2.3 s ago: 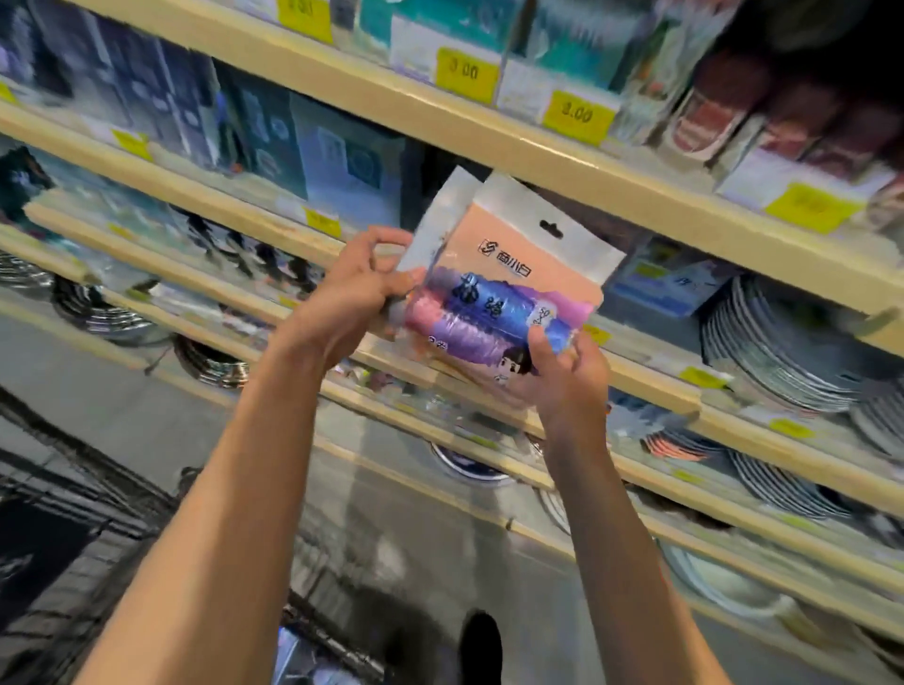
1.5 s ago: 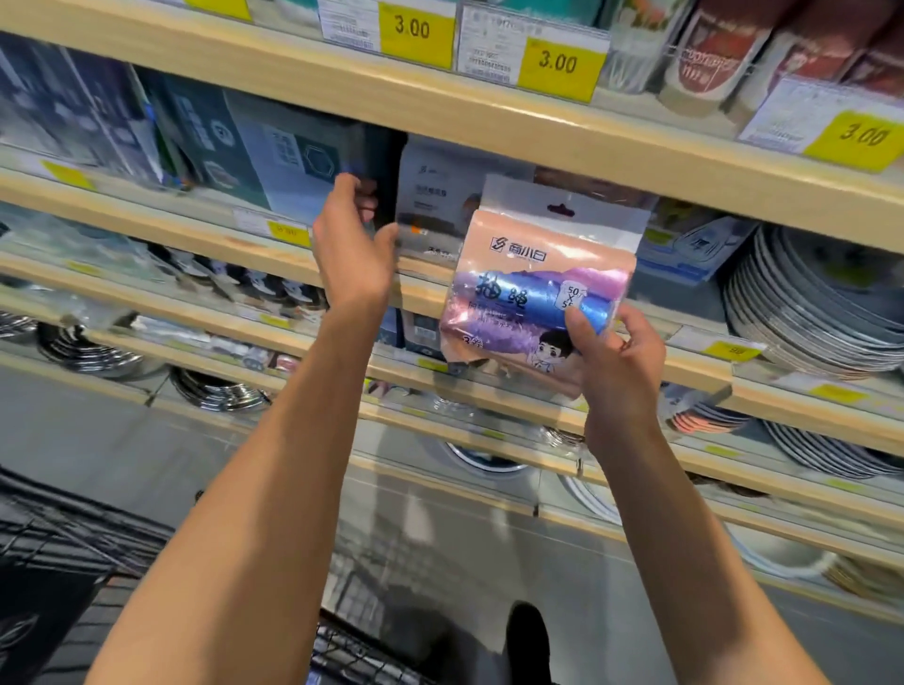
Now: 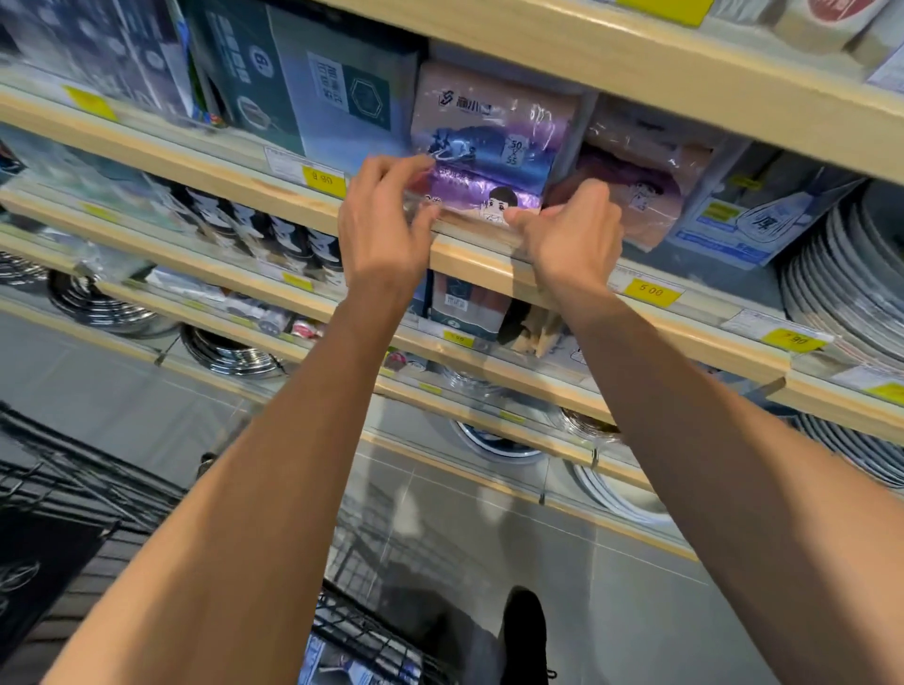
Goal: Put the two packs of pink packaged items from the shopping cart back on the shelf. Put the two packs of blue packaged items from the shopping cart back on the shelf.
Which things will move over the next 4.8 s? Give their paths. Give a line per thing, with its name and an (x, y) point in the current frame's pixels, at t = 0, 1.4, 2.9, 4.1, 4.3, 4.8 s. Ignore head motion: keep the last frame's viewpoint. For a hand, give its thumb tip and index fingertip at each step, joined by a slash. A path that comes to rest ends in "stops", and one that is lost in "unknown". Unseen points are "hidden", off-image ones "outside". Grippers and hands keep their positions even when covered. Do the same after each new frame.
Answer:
white pack with pink bag roll: hidden outside outside (189, 681) outside outside
left hand: (435, 204)/(428, 157) outside outside outside outside outside
right hand: (506, 205)/(557, 201) outside (203, 665)/(206, 655) outside outside outside/(261, 644)

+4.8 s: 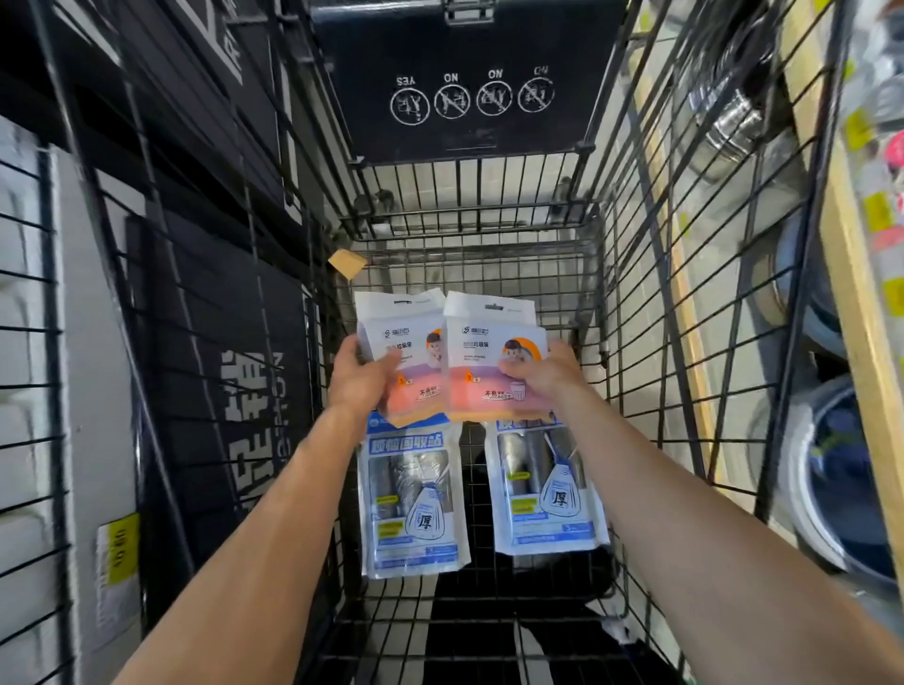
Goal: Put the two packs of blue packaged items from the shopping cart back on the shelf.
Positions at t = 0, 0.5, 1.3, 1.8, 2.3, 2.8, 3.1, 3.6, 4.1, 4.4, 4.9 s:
white pack with pink bag roll: (497, 359) (520, 287) hidden hidden hidden hidden hidden hidden hidden hidden hidden
white pack with pink bag roll: (404, 356) (372, 305) hidden hidden hidden hidden hidden hidden hidden hidden hidden
left hand: (395, 349)/(380, 340) (359, 305)/(330, 284) unknown
right hand: (496, 363)/(531, 353) (530, 289)/(546, 284) unknown

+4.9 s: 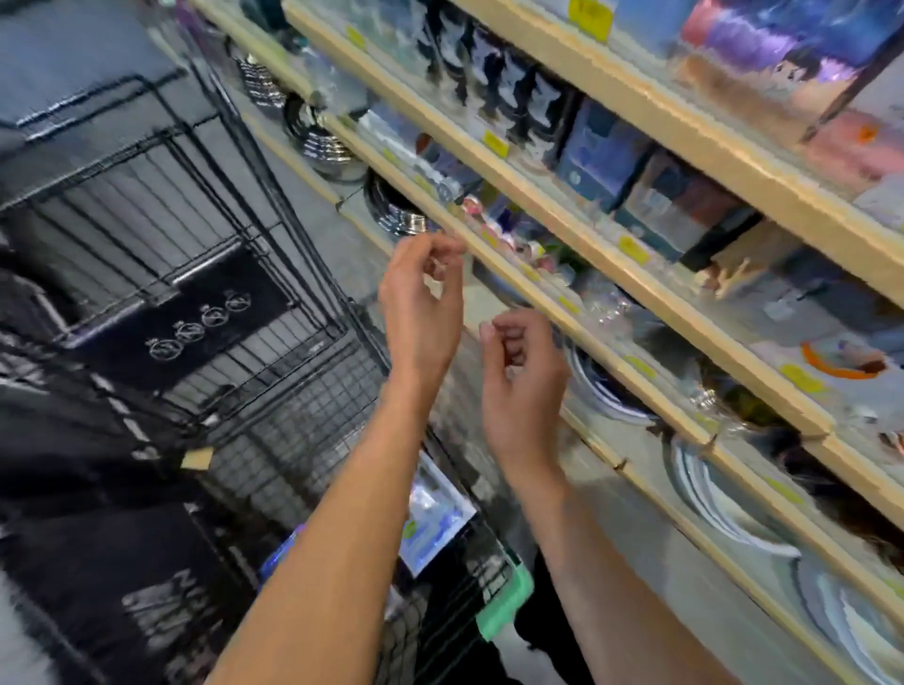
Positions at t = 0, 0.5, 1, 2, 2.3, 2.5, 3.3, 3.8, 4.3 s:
blue pack of gray garbage bags: (282, 554) (295, 616) (315, 595) (180, 488) (228, 347) (554, 246) outside outside outside
blue pack of gray garbage bags: (431, 511) (374, 524) (399, 504) (313, 438) (421, 344) (626, 323) outside outside outside
left hand: (449, 262)/(462, 252) (283, 553)/(281, 550) (325, 613)/(286, 639) (217, 495)/(196, 484) (260, 375)/(251, 341) (494, 303)/(482, 254) outside outside outside
right hand: (493, 328)/(494, 329) (363, 517)/(376, 499) (405, 534)/(440, 508) (331, 470)/(348, 440) (431, 400)/(440, 357) (608, 395)/(621, 350) outside outside outside

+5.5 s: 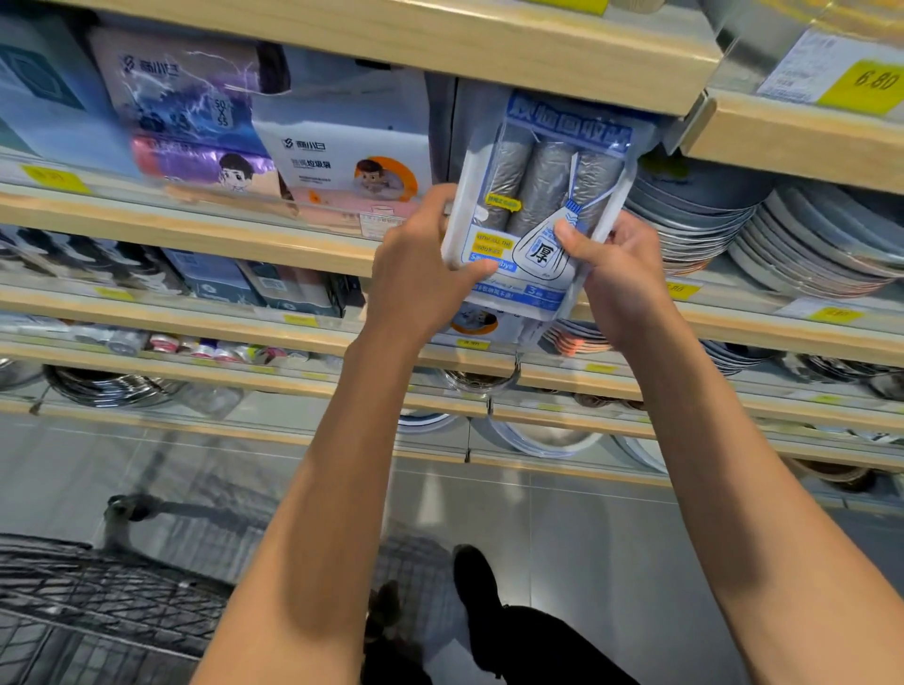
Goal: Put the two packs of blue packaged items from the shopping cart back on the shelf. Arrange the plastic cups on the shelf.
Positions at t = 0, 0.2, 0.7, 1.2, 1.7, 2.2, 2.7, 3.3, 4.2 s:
white pack with pink bag roll: (346, 153) (346, 153) (346, 153) (346, 153) (346, 153) (346, 153) (357, 163) (387, 154) (384, 165)
blue pack of gray garbage bags: (544, 205) (524, 201) (530, 164) (531, 165) (531, 174) stops
left hand: (499, 270)/(468, 203) (482, 270)/(453, 220) (507, 187)/(462, 168) (478, 193)/(452, 184) (495, 201)/(472, 124) (506, 243)/(482, 169) (285, 171)/(253, 168) (266, 115)/(257, 116) (304, 132)/(284, 177)
right hand: (553, 235)/(552, 225) (538, 225)/(546, 207) (544, 205)/(565, 200) (552, 198)/(565, 213) (565, 185)/(572, 201) (578, 201)/(606, 204) (410, 175)/(434, 188) (462, 141)/(472, 154) (403, 177)/(418, 220)

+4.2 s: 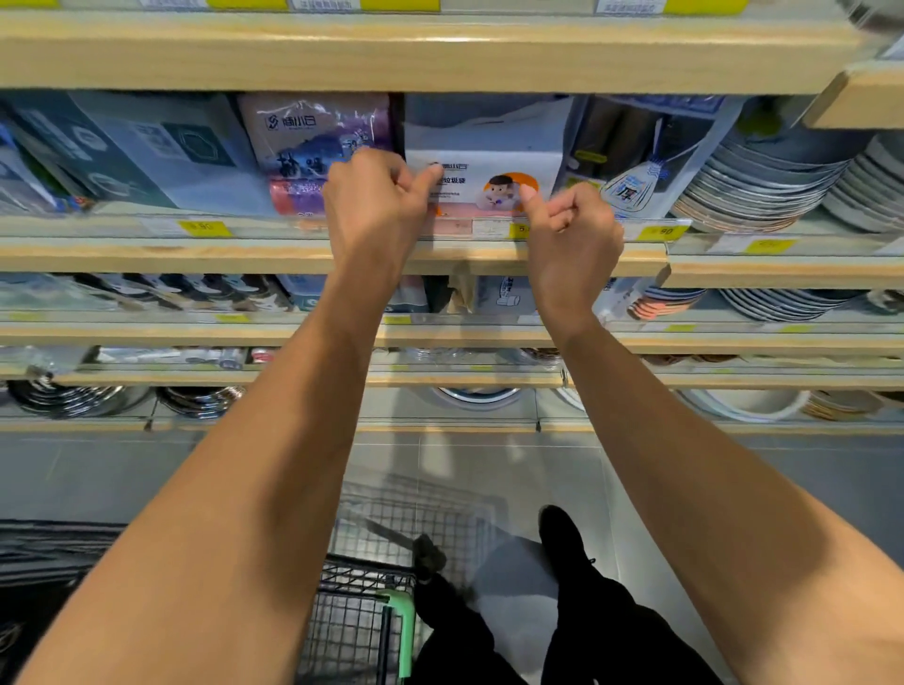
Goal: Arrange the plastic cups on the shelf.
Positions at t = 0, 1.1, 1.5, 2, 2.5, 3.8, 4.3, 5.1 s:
pink pack with blue and purple bag rolls: (311, 153) (354, 165) (344, 162) (365, 158) (387, 185) (387, 185) hidden hidden
white pack with pink bag roll: (483, 169) (526, 176) (526, 176) (526, 176) (526, 176) hidden hidden hidden
left hand: (437, 157)/(418, 200) (324, 191)/(291, 182) (298, 194)/(297, 183) (350, 215)/(366, 149) (164, 283)/(164, 245) outside outside outside
right hand: (526, 184)/(542, 221) (410, 193)/(412, 192) (452, 167)/(464, 177) (452, 182)/(462, 167) (182, 277)/(189, 271) (5, 179)/(40, 187) outside/(16, 191) outside

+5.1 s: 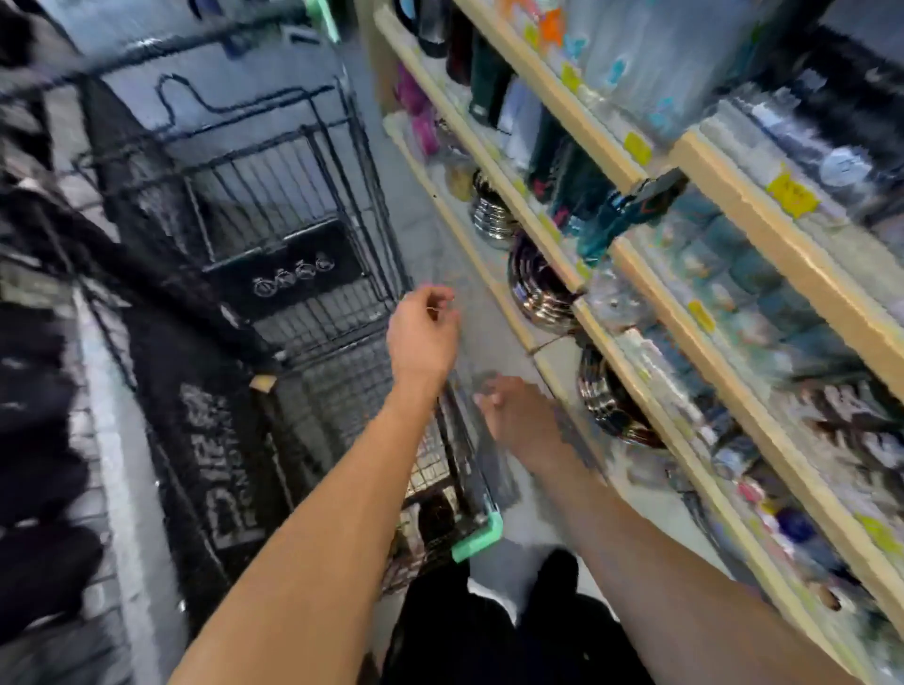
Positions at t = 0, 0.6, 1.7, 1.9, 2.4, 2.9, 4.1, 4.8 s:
black wire shopping cart: (318, 367) (308, 378) (243, 151) (222, 104) (198, 42) (301, 16) stops
pack of clear plastic cups: (685, 64) (685, 64) (685, 64) (685, 64) (685, 64) (685, 64) (675, 91) (680, 103)
left hand: (452, 316)/(454, 300) (164, 484)/(133, 455) (155, 191)/(150, 196) (146, 164)/(146, 172) (136, 130)/(141, 126) outside (617, 11)/(620, 19) (640, 14)/(635, 22)
right hand: (477, 385)/(485, 405) (422, 401)/(419, 397) (325, 132)/(337, 127) (314, 118)/(321, 106) (300, 83)/(295, 86) outside (654, 5)/(726, 59) (679, 69)/(705, 84)

